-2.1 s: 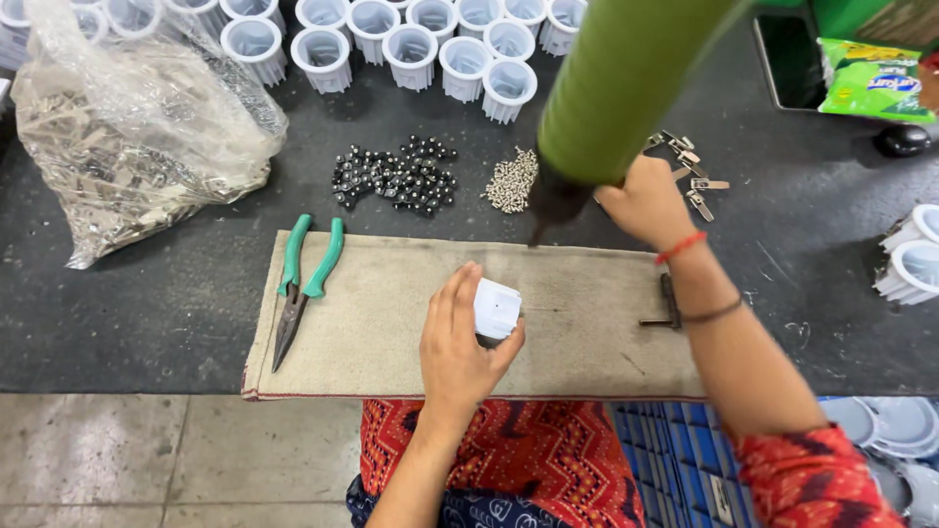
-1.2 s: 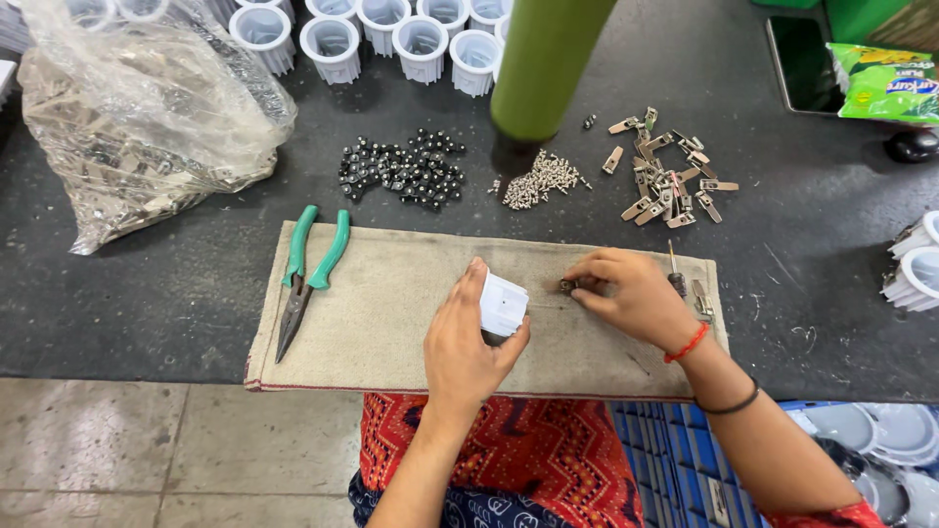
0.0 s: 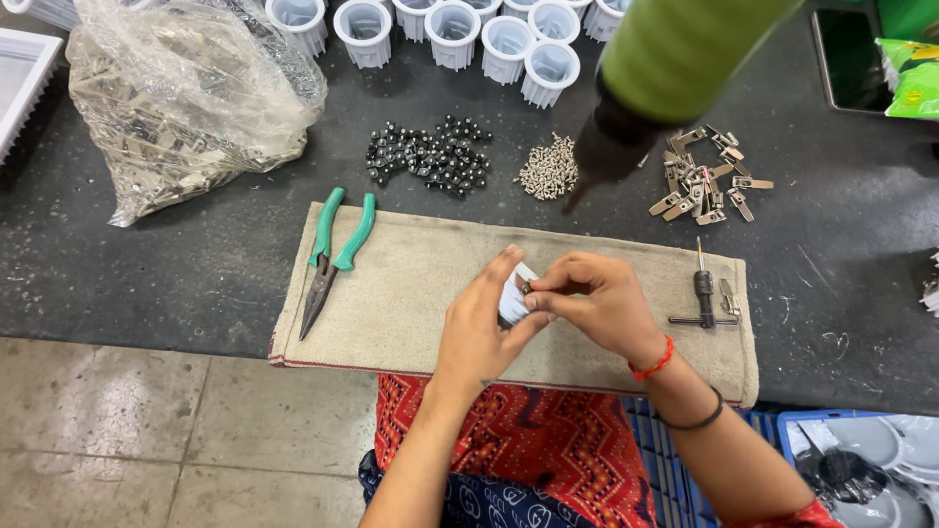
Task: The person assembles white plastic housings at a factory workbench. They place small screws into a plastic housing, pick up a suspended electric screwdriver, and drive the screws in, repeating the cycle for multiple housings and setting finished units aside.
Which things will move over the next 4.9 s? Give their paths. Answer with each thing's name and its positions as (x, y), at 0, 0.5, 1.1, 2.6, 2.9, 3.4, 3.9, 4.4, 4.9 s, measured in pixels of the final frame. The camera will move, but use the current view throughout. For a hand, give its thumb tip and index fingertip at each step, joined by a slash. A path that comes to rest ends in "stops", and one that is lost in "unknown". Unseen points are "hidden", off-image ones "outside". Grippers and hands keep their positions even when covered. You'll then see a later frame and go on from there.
left hand: (546, 317)/(515, 249) (545, 300)/(515, 255) (544, 305)/(517, 253) (545, 302)/(522, 246) (544, 299)/(522, 246) stops
right hand: (536, 303)/(536, 292) (575, 192)/(573, 184) (578, 203)/(583, 197) (567, 303)/(534, 286) (567, 298)/(535, 286) (565, 292)/(537, 282) (564, 292)/(542, 279) (551, 295)/(543, 284) (542, 285)/(540, 269)

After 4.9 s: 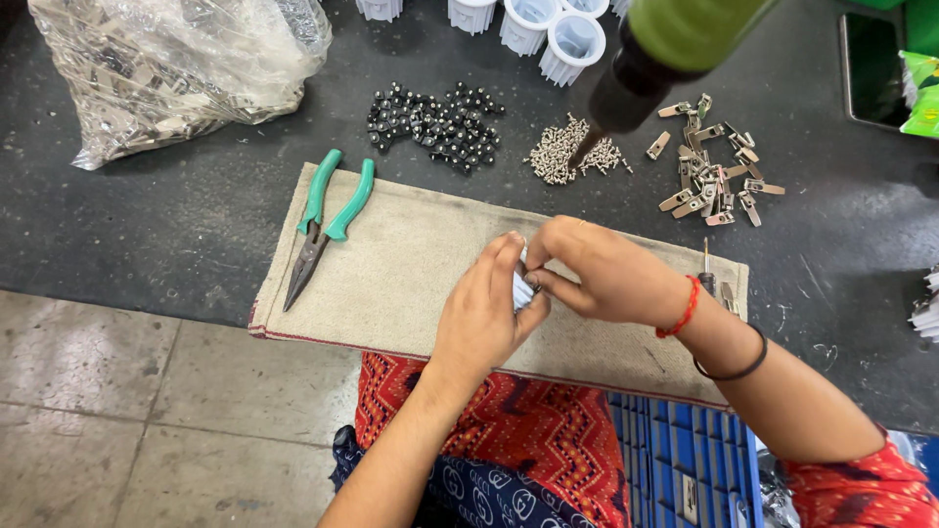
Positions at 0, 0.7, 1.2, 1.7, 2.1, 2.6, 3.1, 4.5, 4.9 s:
green electric screwdriver: (687, 29) (687, 29) (705, 109) (774, 215) (769, 215) (778, 235) (774, 236) (795, 286) (762, 120)
white plastic housing: (521, 285) (526, 279) (529, 278) (530, 277) (532, 277) (533, 279) (535, 278) (539, 275) (533, 282)
small metal clip: (527, 274) (532, 276) (530, 275) (535, 277) (535, 277) (536, 278) (536, 278) (545, 286) (538, 282)
left hand: (540, 293)/(515, 237) (545, 290)/(515, 237) (547, 284)/(516, 237) (552, 286)/(517, 236) (552, 285)/(517, 234) (552, 288)/(519, 237) (553, 287)/(521, 237) (561, 294)/(528, 243) (559, 300)/(521, 240)
right hand: (538, 283)/(537, 267) (546, 260)/(543, 249) (715, 77)/(722, 47) (675, 202)/(711, 188) (652, 210)/(692, 192) (694, 214)/(735, 197) (672, 218)/(711, 201) (651, 246)/(697, 212) (628, 195)/(635, 150)

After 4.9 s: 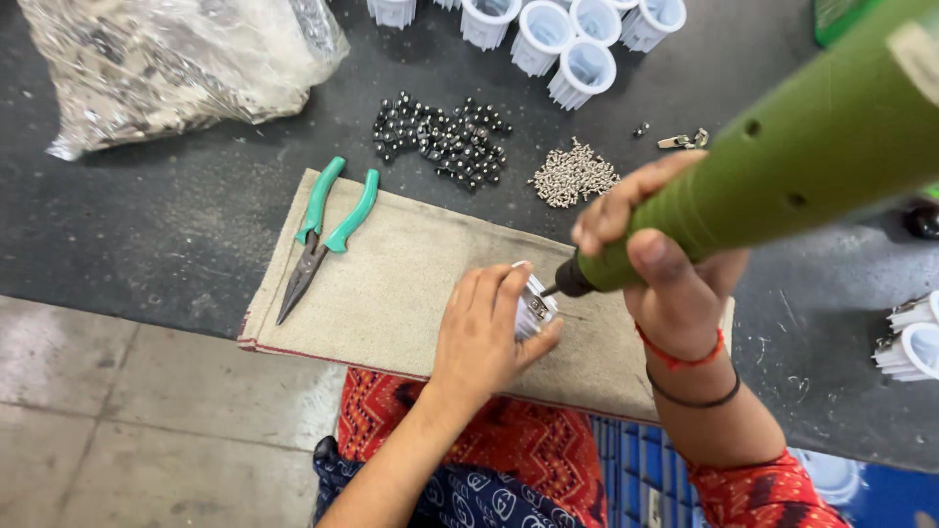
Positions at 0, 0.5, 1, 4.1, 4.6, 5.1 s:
green electric screwdriver: (763, 169) outside stops
white plastic housing: (531, 305) (513, 301) (540, 307) hidden (908, 274) (908, 274)
small metal clip: (536, 305) (518, 296) hidden hidden hidden hidden
left hand: (555, 324)/(522, 263) (528, 324)/(512, 257) (533, 346)/(552, 292) (518, 304)/(497, 277) (510, 311)/(494, 283) (482, 199)/(479, 175)
right hand: (648, 242)/(654, 195) (525, 318)/(533, 297) (528, 344)/(552, 269) unknown

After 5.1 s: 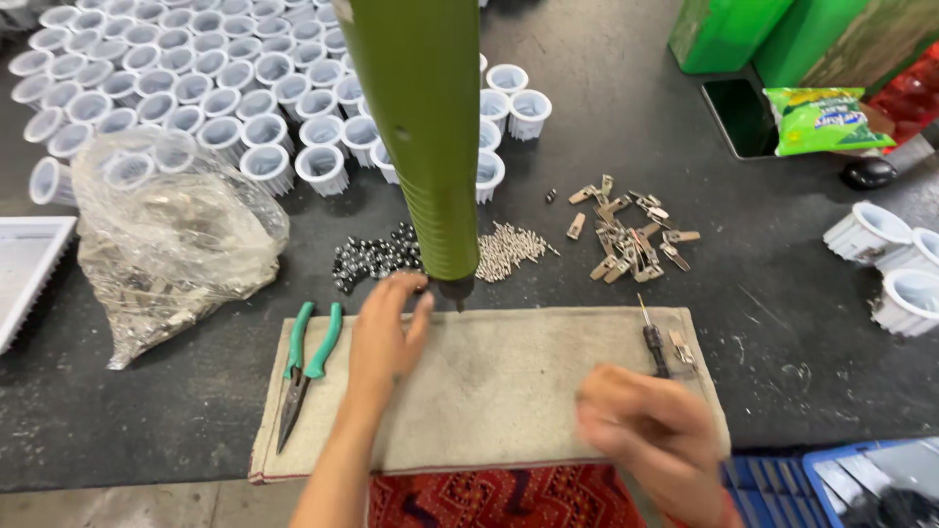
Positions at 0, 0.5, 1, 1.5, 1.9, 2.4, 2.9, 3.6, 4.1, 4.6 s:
green electric screwdriver: (425, 125) (425, 125) (425, 125) (425, 125) (425, 125) (624, 174) (619, 207) (611, 197) (579, 194) (620, 147)
white plastic housing: hidden hidden (464, 352) (465, 381) (476, 362) (475, 360) (475, 361) (474, 361) (475, 361) (482, 359)
left hand: (430, 297)/(423, 280) (445, 147)/(439, 136) (434, 331)/(447, 334) (467, 403)/(456, 344) (500, 382)/(462, 338) (502, 381)/(459, 339) (505, 383)/(460, 340) (506, 381)/(460, 341) (495, 386)/(462, 339) (421, 291)/(417, 280)
right hand: (601, 434)/(592, 425) (540, 378)/(542, 371) (541, 374)/(543, 369) (546, 369)/(547, 367) (556, 223)/(567, 194) (498, 246)/(514, 209) (500, 279)/(521, 241) (485, 271)/(503, 234) (460, 276)/(480, 227) (506, 241)/(517, 208)

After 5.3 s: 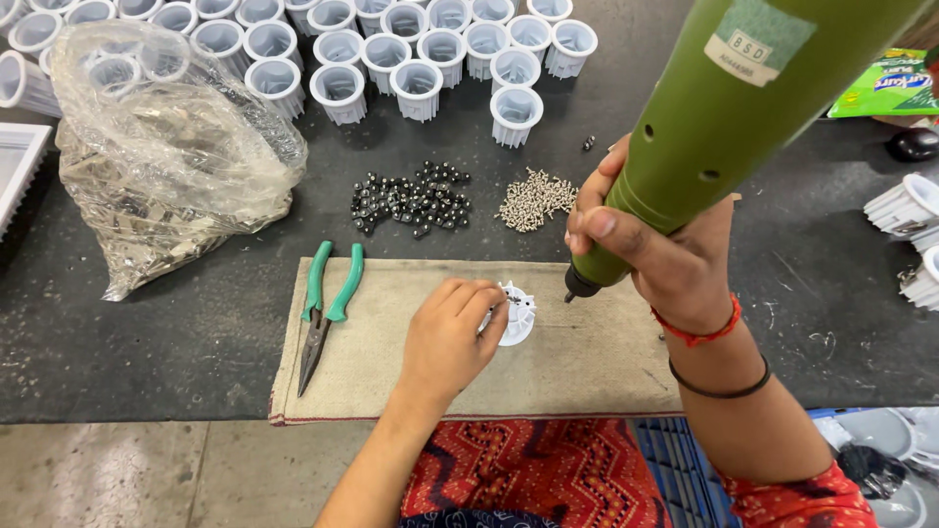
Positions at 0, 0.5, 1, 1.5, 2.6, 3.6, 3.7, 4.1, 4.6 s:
green electric screwdriver: (712, 117) (698, 133) (702, 136) (704, 142) (687, 154) (685, 139) (700, 130) (708, 155) (691, 158)
left hand: (505, 307)/(501, 295) (512, 313)/(507, 299) (512, 313)/(506, 303) (510, 312)/(504, 302) (507, 319)/(508, 307) (517, 325)/(507, 291) (525, 335)/(508, 274) (542, 338)/(505, 283) (544, 339)/(506, 282)
right hand: (597, 215)/(612, 175) (586, 223)/(602, 181) (584, 225)/(604, 184) (586, 230)/(605, 189) (557, 228)/(580, 195) (556, 220)/(579, 174) (567, 213)/(589, 176) (570, 226)/(592, 194) (559, 231)/(577, 201)

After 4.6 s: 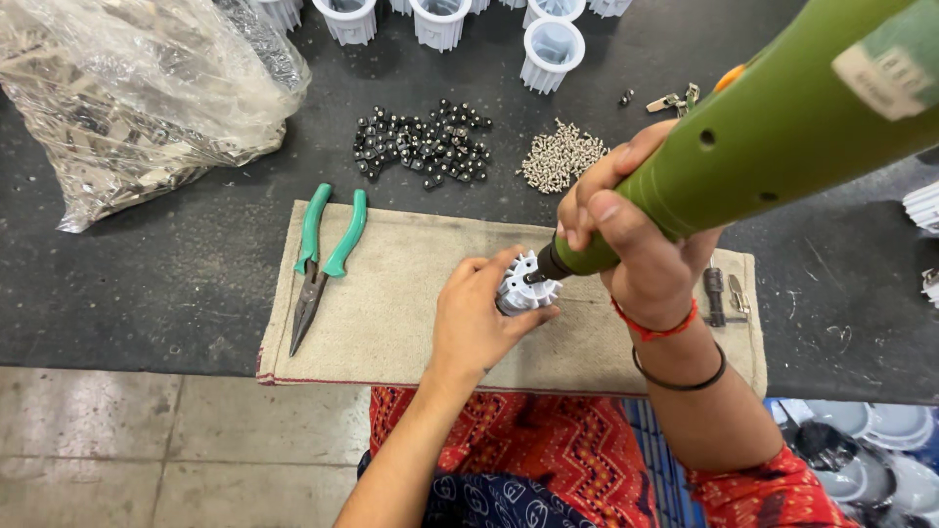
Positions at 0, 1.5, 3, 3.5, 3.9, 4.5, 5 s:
green electric screwdriver: (770, 132) outside (825, 142) (815, 73) (679, 36) stops
white plastic housing: (527, 285) (509, 272) (503, 298) (506, 288) (493, 282) stops
small black terminal piece: (534, 276) (516, 255) hidden hidden hidden hidden hidden
small metal clip: hidden hidden hidden hidden hidden (613, 160) (591, 268)
left hand: (554, 312)/(519, 249) (542, 288)/(499, 235) (530, 325)/(497, 255) (533, 314)/(486, 236) (516, 303)/(470, 235) stops
right hand: (604, 203)/(630, 170) (856, 108)/(847, 53) (589, 225)/(596, 145) (658, 213)/(597, 169) (640, 145)/(624, 134) (629, 157)/(621, 148) (615, 272)/(598, 261)

